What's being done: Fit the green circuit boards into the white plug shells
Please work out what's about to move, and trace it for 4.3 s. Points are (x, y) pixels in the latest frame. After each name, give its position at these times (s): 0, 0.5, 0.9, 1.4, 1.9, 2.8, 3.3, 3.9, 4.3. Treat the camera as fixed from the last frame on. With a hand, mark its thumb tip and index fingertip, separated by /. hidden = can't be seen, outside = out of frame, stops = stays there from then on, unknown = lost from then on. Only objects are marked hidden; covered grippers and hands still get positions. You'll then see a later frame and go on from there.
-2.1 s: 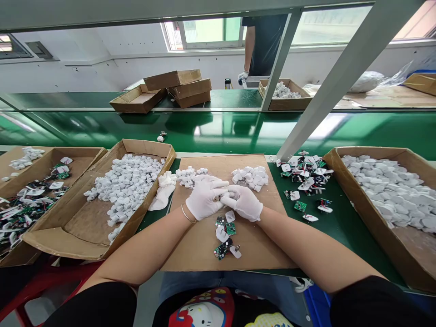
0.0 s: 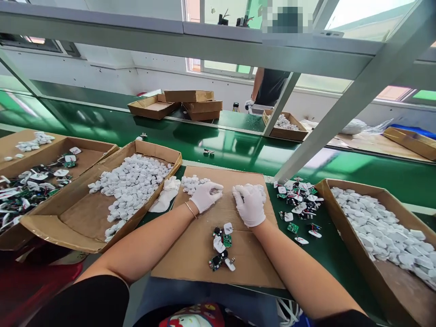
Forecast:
green circuit board with wired white plug plate: (219, 231) (219, 231) (219, 231) (221, 220) (226, 194) (228, 206) (225, 197) (223, 193) (226, 202)
left hand: (221, 194)/(223, 189) (226, 197)/(225, 192) (229, 208)/(221, 203) (230, 225)/(233, 219) (224, 190)/(219, 185) (229, 208)/(236, 199) (228, 200)/(226, 191) (224, 196)/(225, 190) (226, 206)/(229, 198)
right hand: (235, 193)/(234, 191) (229, 200)/(230, 192) (227, 203)/(227, 199) (235, 195)/(236, 189) (236, 196)/(232, 192) (230, 201)/(223, 207) (228, 205)/(228, 201) (233, 197)/(234, 190) (233, 198)/(233, 193)

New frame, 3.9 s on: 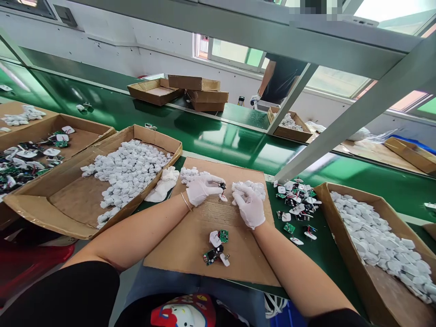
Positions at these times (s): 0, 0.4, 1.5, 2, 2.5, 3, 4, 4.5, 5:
green circuit board with wired white plug plate: (223, 188) (224, 197) stops
left hand: (223, 191)/(225, 185) (225, 201)/(228, 194) (225, 204)/(228, 196) (224, 203)/(227, 194) (225, 197)/(228, 188) (225, 200)/(227, 192) stops
right hand: (233, 193)/(234, 185) (233, 194)/(233, 189) (231, 194)/(231, 186) (238, 188)/(232, 191) (236, 191)/(233, 187) (236, 191)/(235, 196) (234, 195)/(232, 195) (233, 196)/(234, 202) (232, 196)/(232, 202)

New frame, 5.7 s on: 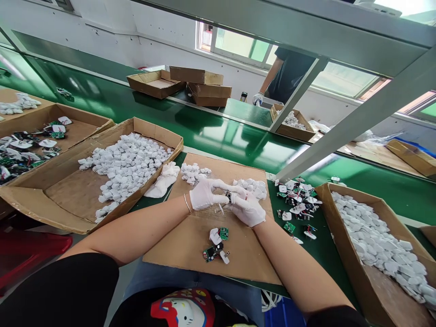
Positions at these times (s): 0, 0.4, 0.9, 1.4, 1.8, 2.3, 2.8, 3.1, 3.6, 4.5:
right hand: (232, 198)/(225, 189) (232, 197)/(226, 190) (231, 194)/(229, 189) (233, 196)/(230, 194) (235, 194)/(231, 198) (238, 191)/(236, 202) (234, 198)/(231, 205) (228, 202)/(232, 208) (229, 207)/(228, 190) (231, 199)/(227, 195)

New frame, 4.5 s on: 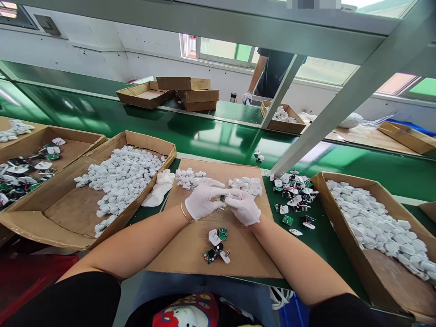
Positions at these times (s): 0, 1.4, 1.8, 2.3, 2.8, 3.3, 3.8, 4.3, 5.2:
left hand: (223, 200)/(231, 192) (225, 204)/(229, 201) (224, 204)/(229, 199) (225, 203)/(229, 203) (225, 204)/(230, 187) (227, 209)/(224, 200) (226, 206)/(229, 197) stops
right hand: (225, 199)/(221, 196) (227, 200)/(222, 199) (229, 203)/(220, 197) (229, 202)/(224, 198) (225, 197)/(224, 197) (228, 193)/(224, 200) (229, 192)/(227, 201) (226, 192)/(226, 206) (225, 197)/(230, 207)

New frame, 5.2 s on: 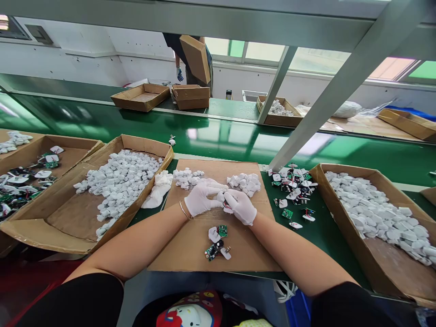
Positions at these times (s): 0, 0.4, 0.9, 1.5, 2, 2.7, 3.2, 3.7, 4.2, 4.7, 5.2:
left hand: (225, 202)/(227, 196) (223, 198)/(228, 192) (223, 198)/(227, 192) (224, 199)/(226, 195) (219, 197)/(222, 180) (222, 202)/(229, 193) (228, 214)/(220, 172) (227, 224)/(226, 176) (222, 200)/(227, 186) (227, 207)/(229, 187) (224, 204)/(232, 190)
right hand: (222, 194)/(227, 204) (223, 195)/(225, 205) (223, 192)/(225, 203) (223, 191)/(226, 201) (225, 193)/(223, 197) (221, 199)/(222, 203) (217, 192)/(216, 192) (218, 196)/(217, 194) (223, 193)/(221, 198) (221, 197)/(223, 205) (220, 193)/(225, 201)

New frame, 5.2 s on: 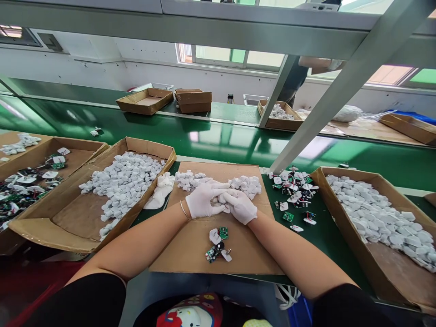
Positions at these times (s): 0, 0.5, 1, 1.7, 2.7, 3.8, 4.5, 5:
left hand: (225, 206)/(233, 192) (223, 202)/(231, 196) (222, 202)/(231, 195) (225, 203)/(230, 190) (225, 202)/(228, 196) (224, 202)/(226, 202) (224, 202)/(231, 190) (224, 204)/(228, 191)
right hand: (222, 195)/(226, 203) (221, 195)/(227, 205) (218, 202)/(217, 203) (225, 192)/(221, 199) (223, 192)/(224, 203) (225, 188)/(227, 203) (224, 195)/(224, 200) (222, 197)/(224, 204)

